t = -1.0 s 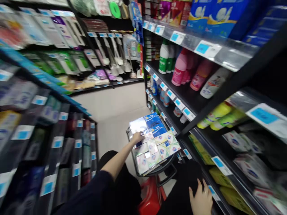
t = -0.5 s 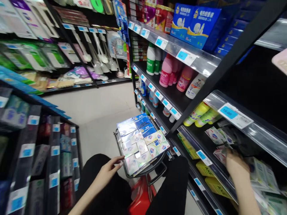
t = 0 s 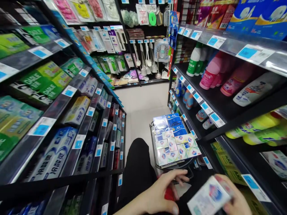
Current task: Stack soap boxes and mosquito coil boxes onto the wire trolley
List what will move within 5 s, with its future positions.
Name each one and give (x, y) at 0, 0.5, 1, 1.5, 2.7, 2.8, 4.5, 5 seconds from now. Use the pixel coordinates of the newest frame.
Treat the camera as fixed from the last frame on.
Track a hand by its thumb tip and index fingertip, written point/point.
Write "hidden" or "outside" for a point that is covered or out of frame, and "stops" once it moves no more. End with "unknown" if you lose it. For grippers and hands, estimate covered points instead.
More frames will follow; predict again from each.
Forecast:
white and pink soap box: (200, 155) (154, 136) (160, 135) stops
left hand: outside/(186, 174) (156, 140)/(155, 140) (158, 136)/(158, 137) (159, 138)/(156, 137) (159, 142)/(156, 141) (159, 142)/(156, 141) (164, 166)/(168, 150) (177, 168)/(178, 148)

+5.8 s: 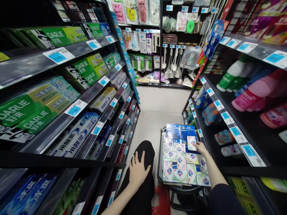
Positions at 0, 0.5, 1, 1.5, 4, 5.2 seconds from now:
right hand: (192, 143)/(192, 143) (191, 144)/(192, 141) (190, 143)/(189, 138) (192, 142)/(192, 137) (175, 136)/(176, 131) (176, 139)/(173, 132)

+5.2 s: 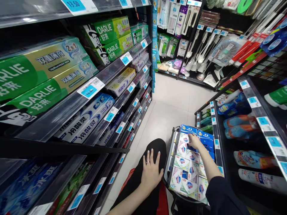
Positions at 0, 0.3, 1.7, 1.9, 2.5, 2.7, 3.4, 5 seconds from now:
white and yellow-green soap box: hidden hidden hidden outside (200, 143) (198, 141) (195, 143) (196, 144)
left hand: (162, 167)/(160, 152) (161, 167)/(160, 151) (161, 167)/(159, 152) (162, 166)/(160, 152) (159, 166)/(159, 151) (159, 166)/(159, 151) (173, 149)/(174, 140) (185, 143)/(186, 140)

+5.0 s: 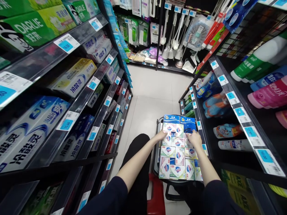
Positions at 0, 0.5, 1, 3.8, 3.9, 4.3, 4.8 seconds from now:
white and green soap box: hidden hidden hidden hidden hidden (236, 162) (202, 142)
left hand: (168, 133)/(169, 130) (168, 134)/(168, 130) (166, 128)/(165, 121) (142, 163)/(138, 148) (141, 163)/(137, 148) (136, 158)/(131, 146) (162, 135)/(159, 132)
right hand: (187, 133)/(191, 131) (176, 134)/(182, 124) (190, 131)/(192, 130) unknown

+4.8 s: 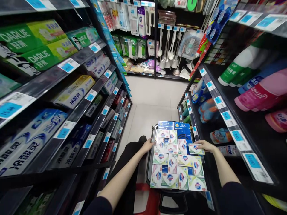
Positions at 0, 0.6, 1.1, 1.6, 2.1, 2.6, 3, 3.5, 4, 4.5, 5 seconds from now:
white and green soap box: hidden hidden hidden hidden hidden hidden hidden outside outside (223, 169) (185, 133)
left hand: (156, 141)/(153, 139) (161, 144)/(158, 144) (161, 144)/(157, 143) (161, 144)/(157, 143) (160, 144)/(157, 143) (161, 144)/(156, 143) (154, 137)/(152, 138) unknown
right hand: (195, 147)/(194, 144) (192, 149)/(192, 146) (193, 149)/(192, 146) (192, 148)/(191, 146) (192, 149)/(192, 146) (192, 149)/(192, 144) (200, 144)/(200, 140) outside unknown

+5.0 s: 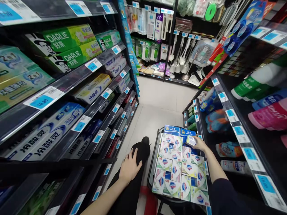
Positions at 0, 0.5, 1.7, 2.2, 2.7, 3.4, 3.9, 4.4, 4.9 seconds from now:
white soap box with shield logo: hidden hidden hidden hidden hidden hidden hidden outside (202, 147)
left hand: (138, 160)/(136, 148) (140, 160)/(138, 149) (140, 160)/(138, 149) (141, 160)/(138, 149) (141, 160)/(138, 148) (144, 157)/(139, 147) (148, 158)/(143, 145) (143, 161)/(140, 150) (141, 159)/(138, 148)
right hand: (194, 147)/(192, 136) (190, 141)/(189, 139) (192, 139)/(194, 138) (193, 150)/(194, 152) (191, 151)/(191, 153) outside unknown

